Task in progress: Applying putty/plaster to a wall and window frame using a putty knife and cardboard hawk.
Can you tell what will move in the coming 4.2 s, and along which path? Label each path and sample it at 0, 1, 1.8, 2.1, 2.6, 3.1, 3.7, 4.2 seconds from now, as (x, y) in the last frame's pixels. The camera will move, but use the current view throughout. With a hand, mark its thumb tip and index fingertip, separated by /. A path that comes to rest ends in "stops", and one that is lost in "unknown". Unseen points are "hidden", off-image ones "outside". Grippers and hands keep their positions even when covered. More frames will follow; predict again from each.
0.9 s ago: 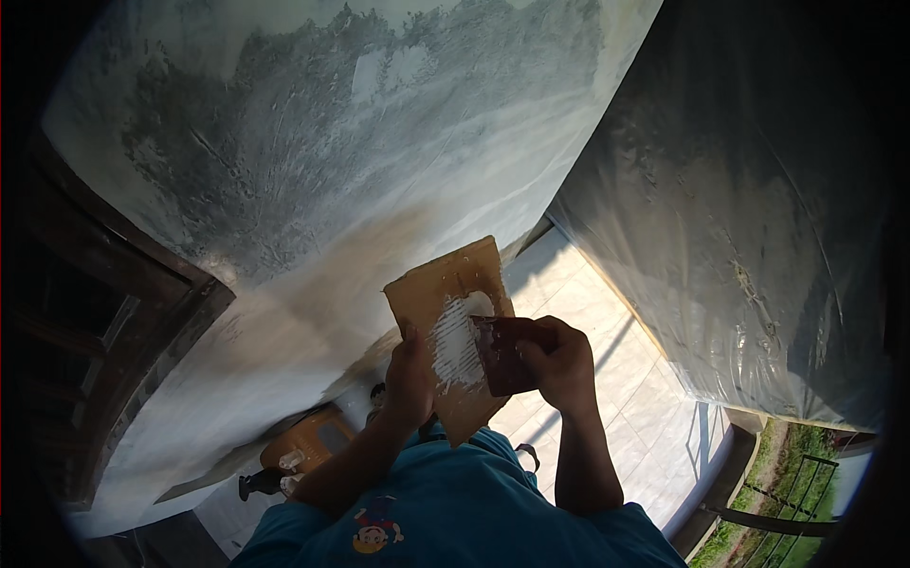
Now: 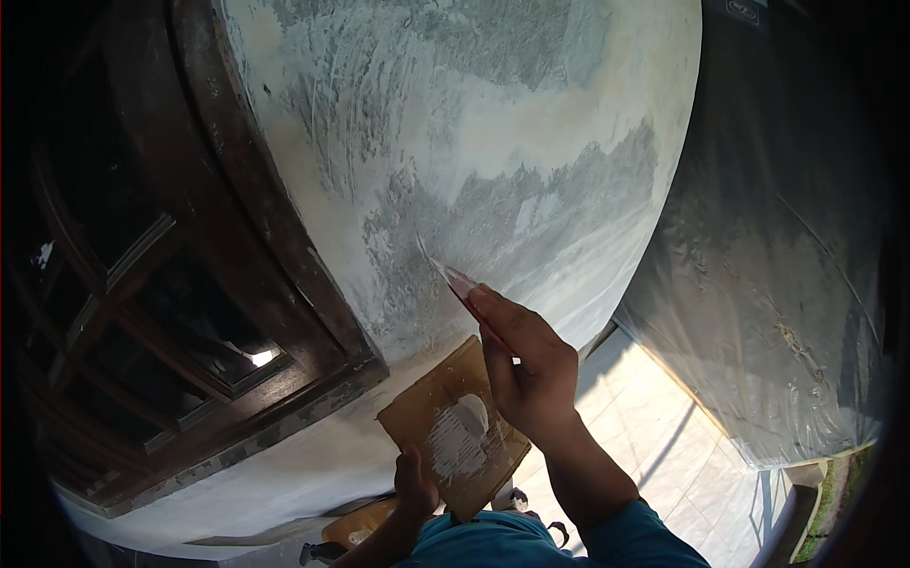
brown cardboard hawk with putty: (456, 429) (434, 460) (439, 465) (436, 464) (433, 470) (427, 511) outside outside
red plastic putty scraper: (462, 291) (417, 326) (420, 286) (432, 275) (410, 333) (439, 392) (540, 562) outside
left hand: (412, 454)/(416, 438) (391, 476)/(402, 469) (398, 477)/(408, 474) (402, 484)/(405, 474) (389, 476)/(399, 469) (372, 519)/(398, 503) (397, 564)/(428, 555) outside
right hand: (490, 338)/(480, 297) (428, 367)/(408, 334) (428, 321)/(398, 289) (445, 321)/(417, 283) (414, 359)/(385, 336) (445, 412)/(418, 391) outside/(557, 557) outside

